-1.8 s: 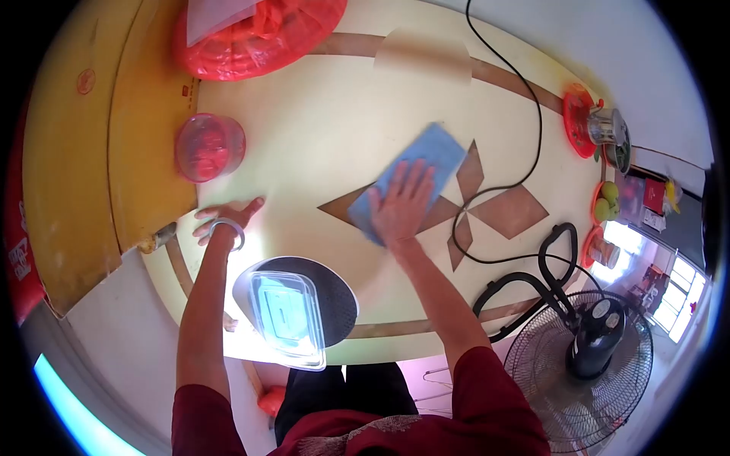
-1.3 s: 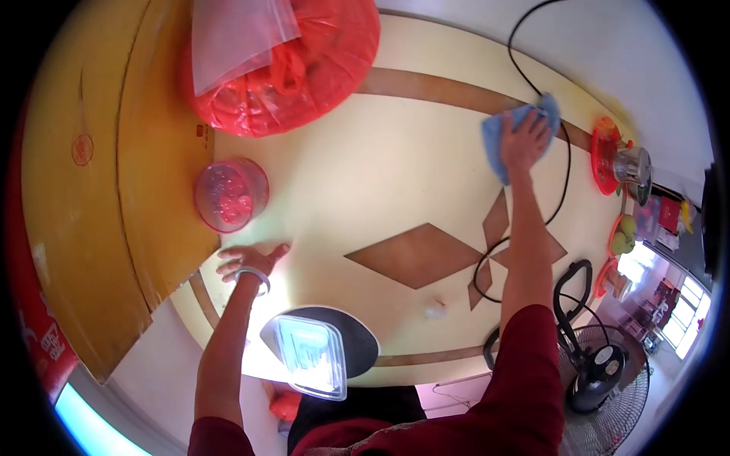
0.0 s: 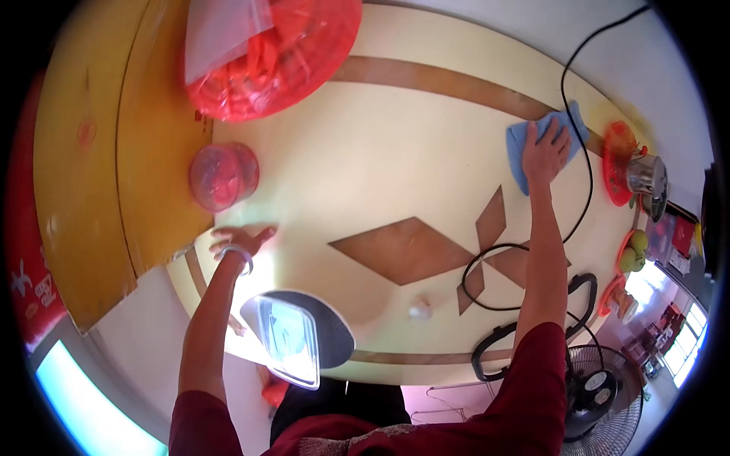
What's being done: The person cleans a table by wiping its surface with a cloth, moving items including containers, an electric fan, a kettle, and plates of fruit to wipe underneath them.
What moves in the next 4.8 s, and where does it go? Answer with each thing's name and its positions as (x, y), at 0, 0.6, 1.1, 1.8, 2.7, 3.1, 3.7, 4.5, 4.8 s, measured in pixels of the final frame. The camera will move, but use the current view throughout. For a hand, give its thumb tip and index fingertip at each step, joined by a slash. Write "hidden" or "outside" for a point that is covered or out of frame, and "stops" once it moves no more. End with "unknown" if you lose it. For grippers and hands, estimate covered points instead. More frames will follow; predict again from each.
blue cleaning cloth: (545, 145) (466, 215) (464, 242) (463, 236) (480, 225) stops
white basin with clear plastic lids: (297, 334) (297, 334) (297, 334) (298, 327) (433, 44) (425, 55) (414, 33) (416, 40) (411, 38)
left hand: (272, 232)/(215, 226) (259, 238)/(240, 216) (272, 227)/(219, 229) (259, 329)/(262, 314) (415, 101)/(403, 79) (421, 122)/(404, 100) (424, 84)/(414, 67) (416, 89)/(421, 87) (402, 85)/(405, 78)
right hand: (531, 125)/(557, 119) (439, 206)/(478, 189) (441, 228)/(475, 209) (441, 225)/(474, 207) (452, 225)/(485, 207) stops

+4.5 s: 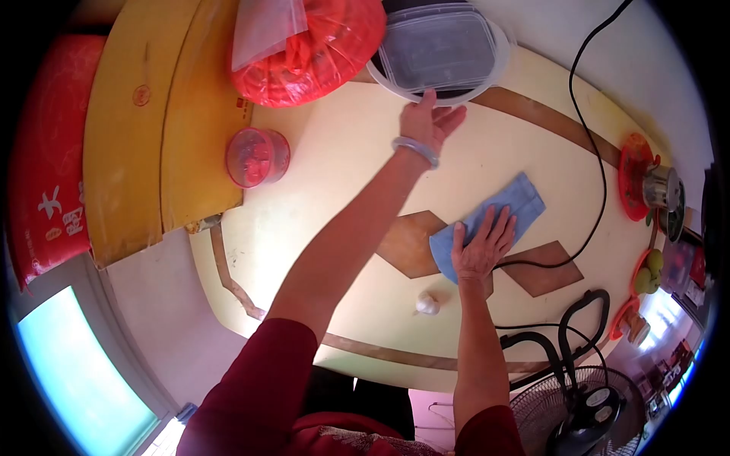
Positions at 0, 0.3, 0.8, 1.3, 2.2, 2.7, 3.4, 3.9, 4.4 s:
blue cleaning cloth: (487, 226) (486, 225) (484, 227) (481, 228) (487, 227) (495, 226) (470, 162) (555, 108) (540, 159)
small pink plastic container: (258, 157) (258, 157) (258, 157) (263, 114) (263, 124) stops
white garlic bulb: (428, 303) (428, 303) (428, 303) (428, 303) (430, 299) (427, 196) (351, 183) stops
left hand: (434, 92)/(440, 92) (422, 88)/(426, 83) (306, 189)/(305, 190) (259, 121)/(254, 127) (429, 314)/(437, 300) (435, 202)/(430, 182) (360, 185)/(350, 173) stops
right hand: (463, 224)/(494, 207) (462, 223)/(494, 207) (460, 223)/(492, 205) (459, 223)/(491, 207) (463, 226)/(494, 210) (468, 226)/(498, 211) (443, 172)/(453, 144) (540, 89)/(562, 80) (534, 126)/(564, 142)

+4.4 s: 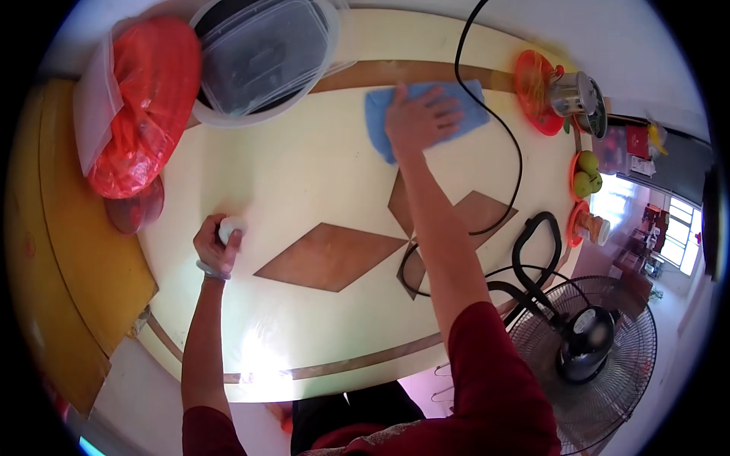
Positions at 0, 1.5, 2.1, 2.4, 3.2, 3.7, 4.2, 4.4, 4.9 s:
blue cleaning cloth: (422, 117) (321, 255) (418, 365) (327, 377) (436, 374) (423, 377) (376, 330) (363, 246) (241, 303)
white garlic bulb: (232, 230) (272, 422) (319, 451) outside outside outside (318, 449) (333, 437) (302, 452)
left hand: (240, 230)/(227, 218) (273, 423)/(264, 412) (316, 449)/(310, 441) outside/(290, 449) outside outside/(321, 451) (319, 449)/(313, 440) (336, 438)/(329, 429) (306, 451)/(301, 444)
right hand: (403, 87)/(444, 89) (291, 256)/(318, 225) (408, 359)/(431, 353) (302, 389)/(316, 377) (447, 369)/(452, 361) (409, 383)/(427, 372) (351, 343)/(369, 325) (335, 265)/(352, 231) (241, 322)/(227, 307)

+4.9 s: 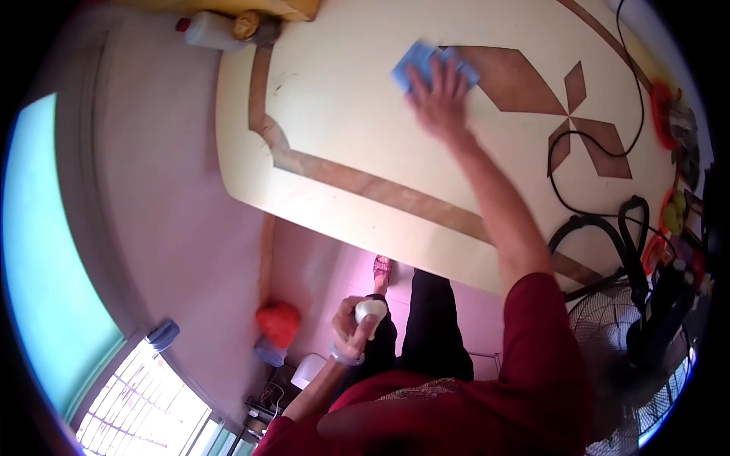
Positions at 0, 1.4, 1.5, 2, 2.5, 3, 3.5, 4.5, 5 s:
blue cleaning cloth: (433, 71) (559, 398) (569, 416) (557, 446) (593, 322) (605, 299) (607, 320) (554, 370) (582, 311)
white garlic bulb: (371, 311) (504, 388) (519, 382) (547, 383) hidden hidden hidden (619, 286) (619, 286)
black electric fan: (633, 353) (633, 353) (633, 353) (633, 353) (633, 353) (633, 353) (646, 338) (603, 370) (491, 357)
left hand: (374, 315)/(369, 302) outside/(559, 455) outside/(567, 443) outside/(589, 447) unknown
right hand: (407, 96)/(411, 66) (569, 392)/(568, 388) (578, 412)/(579, 407) (568, 440)/(572, 427) (608, 312)/(600, 312) (618, 286)/(613, 282) (617, 302)/(615, 297) (565, 357)/(562, 357) (584, 312)/(586, 304)

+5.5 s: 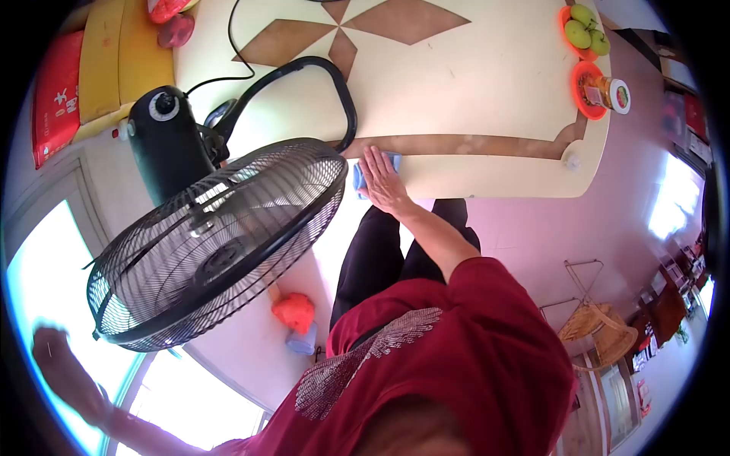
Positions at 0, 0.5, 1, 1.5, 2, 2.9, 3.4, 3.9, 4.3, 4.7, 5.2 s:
blue cleaning cloth: (375, 174) (529, 167) (395, 125) (460, 112) (364, 52) (363, 6) outside outside outside (423, 27) outside
left hand: (53, 338)/(44, 318) (331, 262)/(340, 261) (401, 192)/(379, 169) (429, 156)/(372, 127) (430, 157)/(373, 129) (428, 156)/(374, 129) (427, 156)/(373, 132) (432, 85)/(366, 73) (434, 87)/(367, 74) (434, 89)/(365, 72) (422, 34)/(358, 23)
right hand: (360, 192)/(361, 160) (520, 165)/(540, 153) (386, 139)/(386, 113) (441, 125)/(455, 99) (357, 70)/(350, 48) (349, 19)/outside outside outside (281, 8)/outside (416, 46)/(407, 23) outside

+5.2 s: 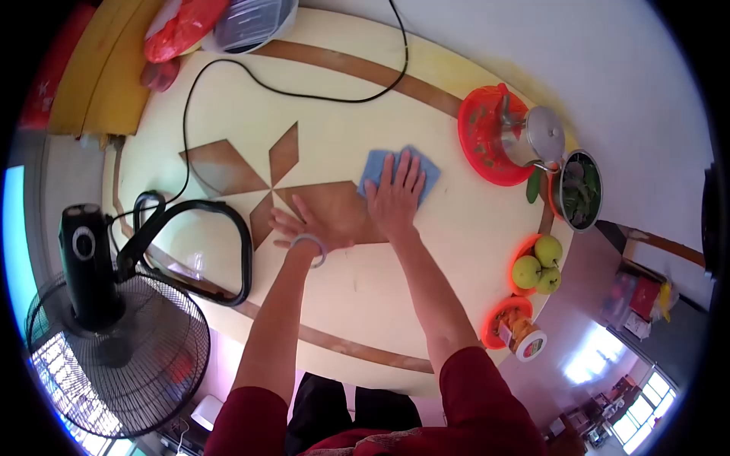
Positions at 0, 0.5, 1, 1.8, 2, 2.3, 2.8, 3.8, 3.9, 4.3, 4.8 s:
blue cleaning cloth: (398, 177) (413, 105) (392, 192) stops
stainless steel kettle: (532, 137) (532, 137) (528, 135) (530, 137) (532, 139) (531, 139) (524, 145) (534, 159) (532, 157) (533, 153) (475, 254)
right hand: (369, 183)/(390, 157) (384, 109)/(406, 86) (559, 144)/(566, 136) (596, 149)/(586, 148) (591, 148)/(583, 149) (568, 135)/(571, 134) (544, 145)/(559, 117) (573, 156)/(573, 140) (567, 156)/(571, 141) (536, 163)/(564, 132) (481, 283)/(503, 230)

